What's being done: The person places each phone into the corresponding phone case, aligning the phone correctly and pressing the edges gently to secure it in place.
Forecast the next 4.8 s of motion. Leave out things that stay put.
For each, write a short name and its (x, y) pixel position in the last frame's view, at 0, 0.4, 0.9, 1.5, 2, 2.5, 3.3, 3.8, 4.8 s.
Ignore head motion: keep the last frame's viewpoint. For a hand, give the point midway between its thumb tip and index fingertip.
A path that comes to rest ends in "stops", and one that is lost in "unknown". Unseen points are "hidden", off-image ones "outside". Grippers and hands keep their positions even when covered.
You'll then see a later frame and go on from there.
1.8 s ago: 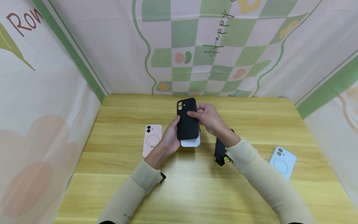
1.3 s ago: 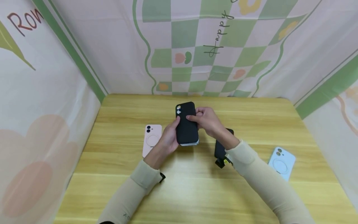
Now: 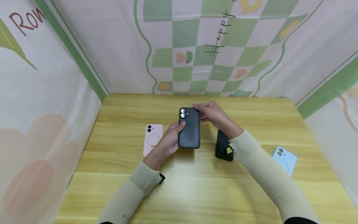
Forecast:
black phone case: (190, 128) (190, 129) (190, 130) (194, 131) (197, 132) (195, 130) (190, 124) (192, 126) (188, 125)
left hand: (195, 121) (197, 124) (199, 124) (202, 125) (204, 126) (201, 125) (195, 119) (197, 121) (191, 115)
right hand: (200, 110) (201, 110) (202, 112) (205, 113) (208, 113) (207, 114) (204, 124) (207, 128) (202, 135)

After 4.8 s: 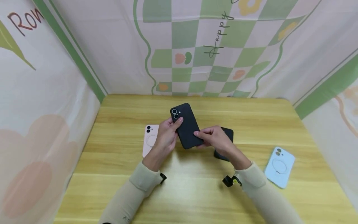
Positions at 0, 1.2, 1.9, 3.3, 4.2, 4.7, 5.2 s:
black phone case: (187, 126) (186, 124) (189, 127) (188, 121) (188, 124) (188, 123) (190, 118)
right hand: (201, 135) (204, 137) (212, 131) (207, 126) (208, 127) (207, 126) (209, 123)

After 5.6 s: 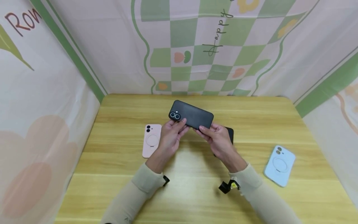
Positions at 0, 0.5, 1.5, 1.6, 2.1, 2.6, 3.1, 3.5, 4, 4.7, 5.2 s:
black phone case: (191, 115) (188, 119) (189, 136) (188, 138) (183, 140) (181, 141) stops
left hand: (192, 118) (192, 118) (194, 133) (193, 134) (190, 135) (189, 137) (186, 139) (184, 139) (183, 135) (206, 127) (223, 134)
right hand: (207, 123) (202, 128) (201, 135) (200, 137) (196, 141) (195, 142) (196, 142) (195, 142) (197, 141) (238, 130) (283, 142)

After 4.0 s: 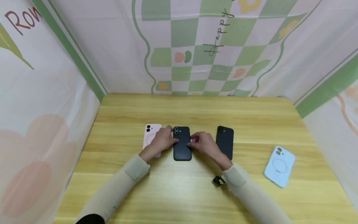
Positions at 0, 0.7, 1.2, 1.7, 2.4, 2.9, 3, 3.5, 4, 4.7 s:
black phone: (225, 142) (225, 142) (225, 142) (225, 143) (224, 141) (224, 139) (224, 139) (225, 139) (226, 139) (215, 130)
light blue phone case: (280, 166) (280, 166) (280, 166) (278, 166) (277, 166) (277, 165) (278, 165) (276, 162) (273, 160) (258, 143)
left hand: (183, 135) (206, 127) (224, 134) (233, 142) (231, 146) (228, 144) (228, 143) (228, 143) (230, 134) (222, 128)
right hand: (197, 141) (238, 130) (283, 143) (290, 158) (286, 159) (286, 155) (285, 156) (288, 156) (281, 152) (266, 133)

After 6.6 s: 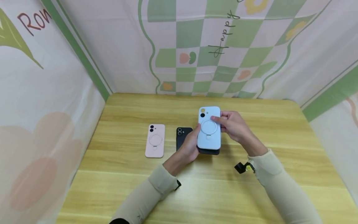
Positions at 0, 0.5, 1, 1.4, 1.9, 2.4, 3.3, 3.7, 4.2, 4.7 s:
light blue phone case: (209, 128) (207, 131) (206, 132) (205, 132) (206, 134) (207, 134) (205, 134) (205, 135) (205, 135) (203, 134)
left hand: (211, 122) (211, 124) (209, 124) (208, 125) (211, 126) (211, 127) (210, 128) stops

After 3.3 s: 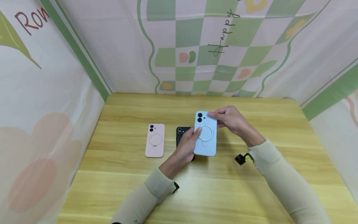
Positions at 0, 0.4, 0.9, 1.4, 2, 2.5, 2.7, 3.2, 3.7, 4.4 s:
light blue phone case: (205, 133) (205, 134) (206, 135) (203, 133) (196, 124) (196, 125) (197, 125) (193, 130) (190, 124) (190, 126)
left hand: (210, 127) (210, 127) (211, 129) (208, 129) (200, 120) (201, 119) (201, 121) (198, 120) (192, 113) (193, 115)
right hand: (215, 116) (216, 117) (216, 117) (213, 117) (210, 124) (211, 129) (211, 130) (208, 135) (205, 139) (206, 141)

